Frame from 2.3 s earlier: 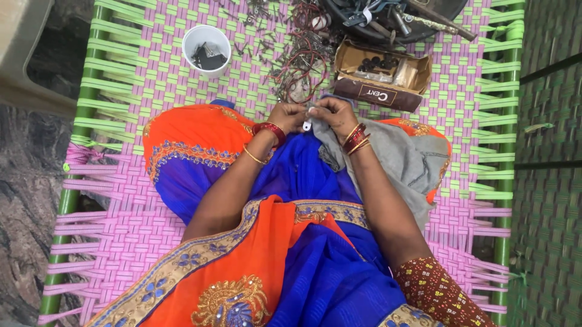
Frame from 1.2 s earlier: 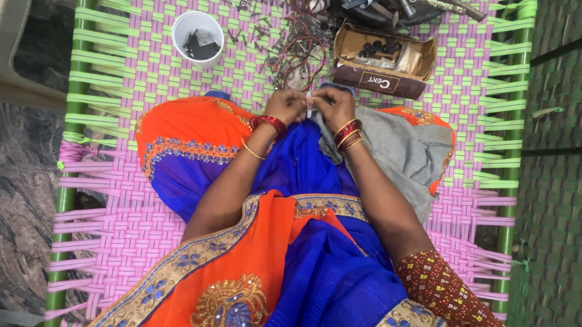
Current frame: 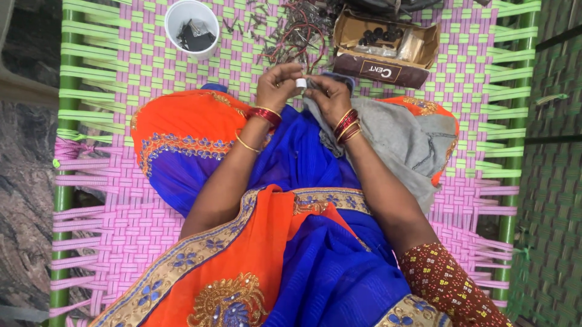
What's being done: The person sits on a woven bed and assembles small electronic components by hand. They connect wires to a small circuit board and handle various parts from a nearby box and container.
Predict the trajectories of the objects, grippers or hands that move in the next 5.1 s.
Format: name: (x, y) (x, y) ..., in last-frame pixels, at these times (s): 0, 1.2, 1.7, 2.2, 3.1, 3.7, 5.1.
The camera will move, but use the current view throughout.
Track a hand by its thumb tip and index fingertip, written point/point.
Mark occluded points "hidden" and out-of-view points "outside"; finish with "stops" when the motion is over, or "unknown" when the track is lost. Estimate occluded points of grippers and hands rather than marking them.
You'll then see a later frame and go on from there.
small metal component: hidden hidden hidden (285, 70) (304, 86) (300, 85) hidden
right hand: (308, 92)/(306, 77) (282, 113)/(284, 112) (275, 124)/(278, 120) (299, 87)/(297, 82) (308, 82)/(309, 77) (305, 87)/(304, 81) (289, 109)/(286, 103)

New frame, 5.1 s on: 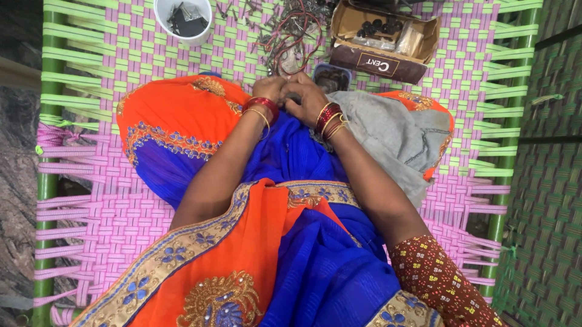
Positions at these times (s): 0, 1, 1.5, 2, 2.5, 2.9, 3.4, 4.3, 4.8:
gray cloth rag: (387, 136) (356, 140) (381, 137) stops
small metal component: hidden hidden hidden (309, 75) (307, 75) (296, 82) stops
left hand: (283, 73)/(287, 79) (286, 68)/(284, 60) (298, 80)/(301, 78) (303, 78)/(303, 73) (304, 74)/(306, 71) (297, 73)/(296, 69) (299, 80)/(298, 71) (300, 84)/(296, 84) (293, 74)/(290, 74)
right hand: (286, 103)/(283, 96) (249, 209)/(226, 212) (303, 75)/(305, 66) (304, 82)/(304, 70) (307, 78)/(310, 88) (302, 87)/(299, 84) (302, 89)/(301, 77) (299, 92)/(299, 87) (298, 87)/(300, 94)

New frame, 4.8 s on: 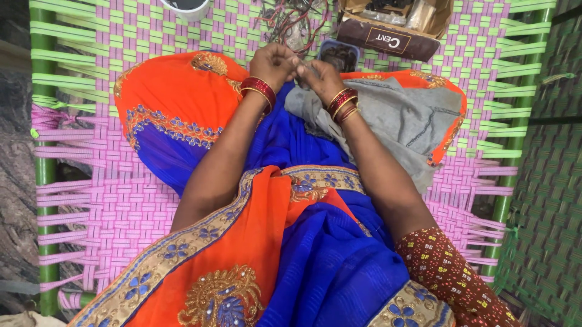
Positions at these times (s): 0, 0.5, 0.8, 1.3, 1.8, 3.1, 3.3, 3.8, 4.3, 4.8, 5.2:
gray cloth rag: (389, 121) (386, 125) (389, 125) (384, 119) (384, 118) (374, 127) (390, 116) (395, 112) (402, 117) (394, 114) (379, 114)
thin metal pin: hidden hidden hidden hidden (305, 61) (341, 61) (346, 39) (378, 12) (344, 40) (340, 50) (334, 52)
right hand: (299, 69)/(301, 76) (282, 91)/(298, 98) (282, 90)/(291, 95) (319, 55)/(306, 33) (309, 61)/(317, 35) (346, 69)/(344, 65) (405, 49)/(400, 51) (400, 12)/outside (357, 40)/(360, 27) (353, 49)/(354, 38) (369, 38)/(361, 36)

